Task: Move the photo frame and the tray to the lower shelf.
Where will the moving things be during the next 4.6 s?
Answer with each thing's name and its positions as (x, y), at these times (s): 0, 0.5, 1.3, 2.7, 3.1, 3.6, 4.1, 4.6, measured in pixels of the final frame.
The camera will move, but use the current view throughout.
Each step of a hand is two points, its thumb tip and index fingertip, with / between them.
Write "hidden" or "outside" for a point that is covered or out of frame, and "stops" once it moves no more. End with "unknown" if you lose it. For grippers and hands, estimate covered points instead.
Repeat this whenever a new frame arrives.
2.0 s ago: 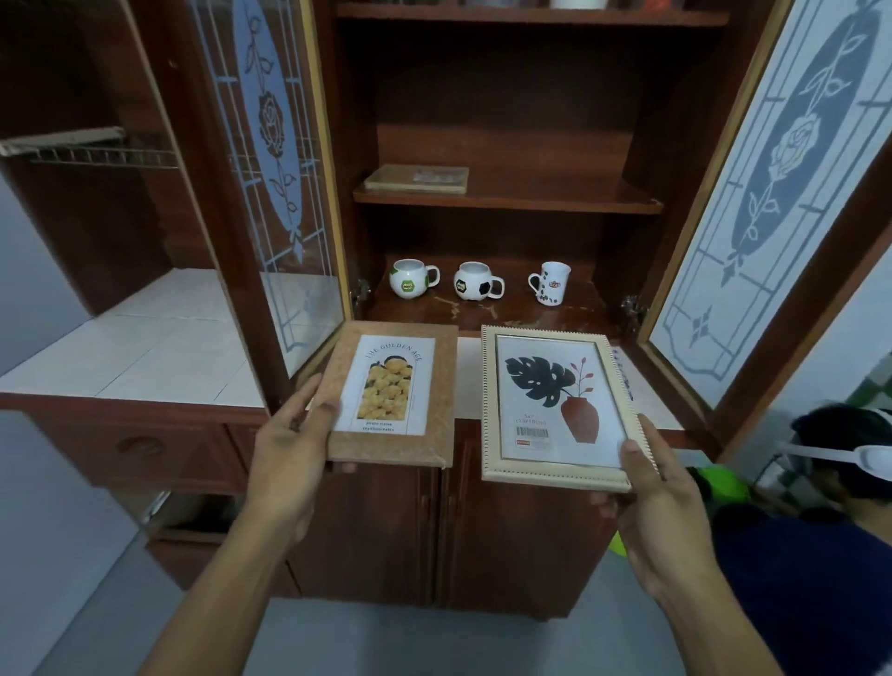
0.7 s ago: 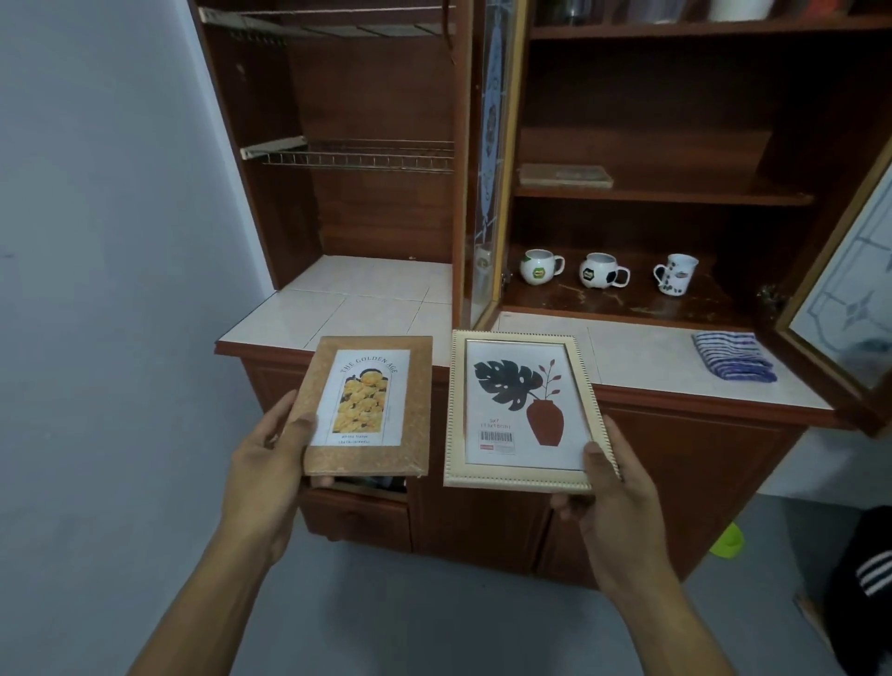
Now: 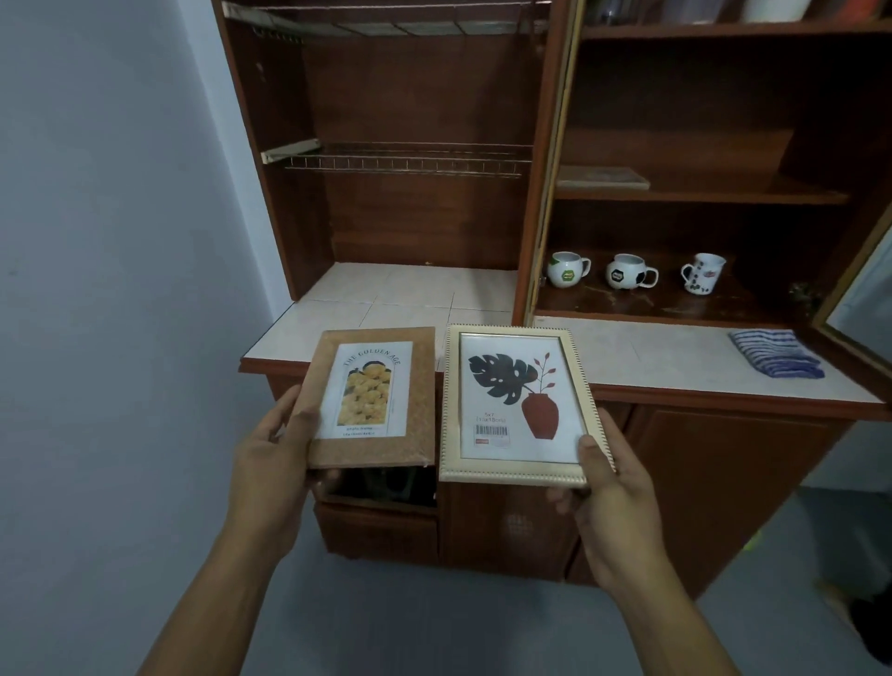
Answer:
brown photo frame with yellow picture: (368, 396) (288, 373) (272, 318) (329, 285) (342, 278) (348, 280) (352, 283) (353, 287)
cream photo frame with leaf and vase picture: (516, 403) (432, 390) (395, 337) (402, 290) (409, 284) stops
left hand: (313, 402)/(309, 381) (230, 375)/(240, 354) (225, 317)/(233, 303) (300, 277)/(306, 274) (317, 273)/(322, 268) (326, 274)/(330, 269) (329, 275)/(332, 272) (328, 281)/(327, 282)
right hand: (577, 437)/(578, 398) (471, 417)/(472, 385) (410, 351)/(417, 332) (414, 290)/(413, 282) (423, 280)/(422, 276) (423, 279)/(421, 276) (423, 281)/(423, 279) (424, 281)/(435, 286)

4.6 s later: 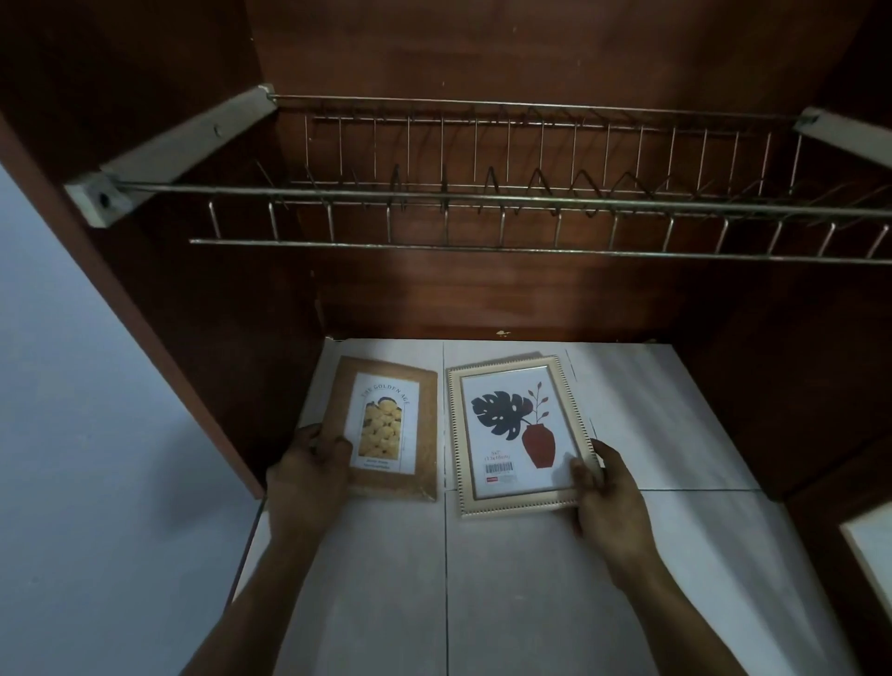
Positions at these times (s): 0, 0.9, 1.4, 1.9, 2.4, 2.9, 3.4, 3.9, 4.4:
left hand: (334, 438)/(327, 427) (338, 445)/(333, 458) (342, 452)/(331, 460) (435, 436)/(408, 398) (483, 471)/(469, 391) (484, 531)/(478, 425) (549, 674)/(542, 539) outside outside
right hand: (569, 450)/(575, 439) (576, 474)/(595, 462) (576, 476)/(593, 461) (515, 446)/(546, 386) (499, 485)/(522, 395) (511, 541)/(539, 438) outside/(642, 577) outside outside

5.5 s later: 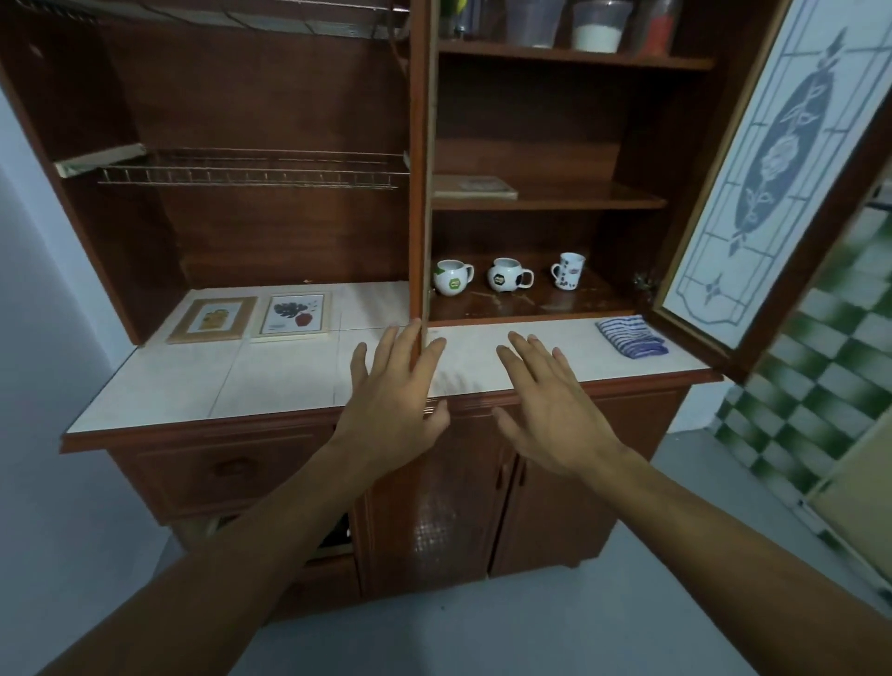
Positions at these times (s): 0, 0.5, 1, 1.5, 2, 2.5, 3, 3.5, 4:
left hand: (441, 404)/(435, 343) (558, 363)/(544, 302) (578, 318)/(567, 263) (557, 282)/(548, 237) (530, 253)/(522, 209) (511, 221)/(499, 185) (492, 194)/(477, 164) (474, 178)/(452, 158) (469, 176)/(445, 169)
right hand: (492, 403)/(500, 339) (600, 350)/(604, 292) (615, 313)/(619, 262) (594, 281)/(592, 236) (562, 252)/(559, 212) (532, 220)/(532, 182) (507, 193)/(509, 163) (486, 181)/(490, 177) (488, 180)/(487, 186)

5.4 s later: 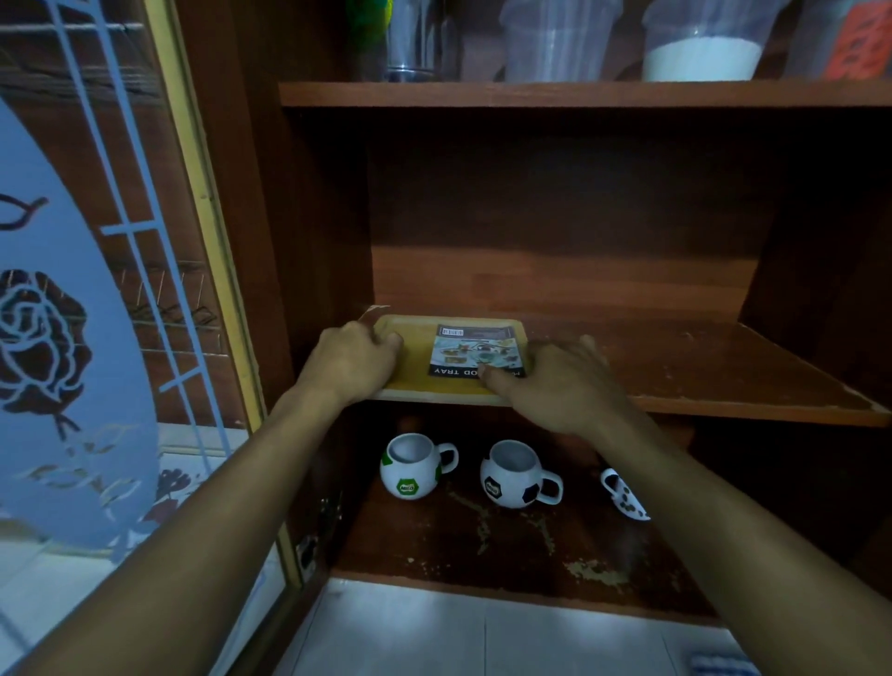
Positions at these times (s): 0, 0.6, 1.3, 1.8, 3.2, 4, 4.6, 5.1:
yellow wooden food tray: (449, 357) (450, 359) (463, 336) (494, 350) (494, 571) outside outside hidden
left hand: (394, 328)/(373, 343) (374, 345)/(381, 345) (374, 327)/(388, 298) (394, 346)/(407, 312) (317, 566)/(348, 549) outside outside unknown
right hand: (482, 362)/(500, 373) (514, 357)/(527, 395) (538, 335)/(529, 336) (596, 356)/(591, 354) (683, 634)/(643, 563) outside unknown

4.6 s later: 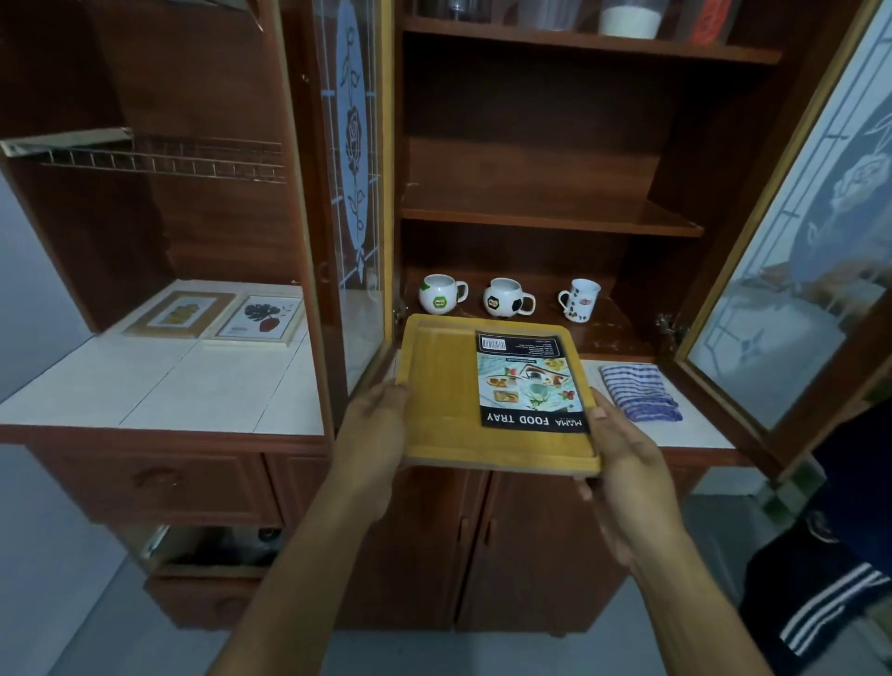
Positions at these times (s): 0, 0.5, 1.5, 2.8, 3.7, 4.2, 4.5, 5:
yellow wooden food tray: (495, 393) (428, 462) (139, 471) (120, 373) (165, 365) (171, 373) (172, 375) (175, 381)
left hand: (406, 372)/(421, 373) (317, 448)/(349, 441) (34, 461)/(75, 459) (46, 370)/(80, 370) (111, 364)/(131, 369) (114, 369)/(133, 376) (117, 371)/(135, 375) (119, 375)/(131, 381)
right hand: (589, 405)/(570, 382) (542, 474)/(524, 438) (257, 483)/(260, 443) (190, 380)/(198, 361) (215, 370)/(209, 358) (217, 377)/(216, 368) (220, 376)/(221, 370) (226, 386)/(241, 384)

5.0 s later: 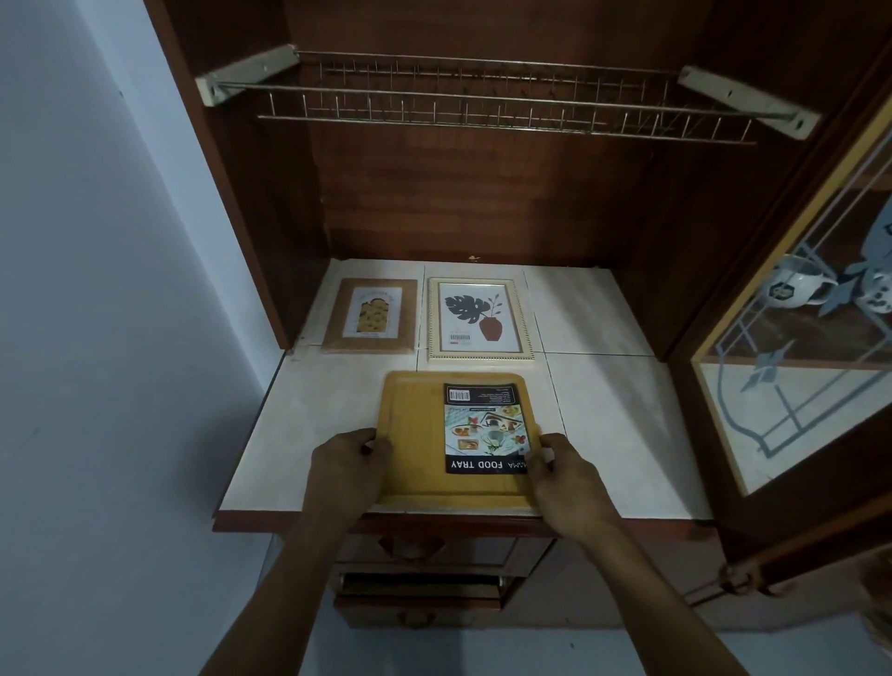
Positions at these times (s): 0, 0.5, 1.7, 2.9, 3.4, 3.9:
left hand: (379, 432)/(383, 433) (380, 436)/(379, 445) (465, 413)/(446, 336) (605, 548)/(598, 429) outside/(786, 543) outside
right hand: (532, 447)/(532, 436) (528, 453)/(527, 446) (508, 418)/(531, 343) (654, 553)/(680, 433) outside outside

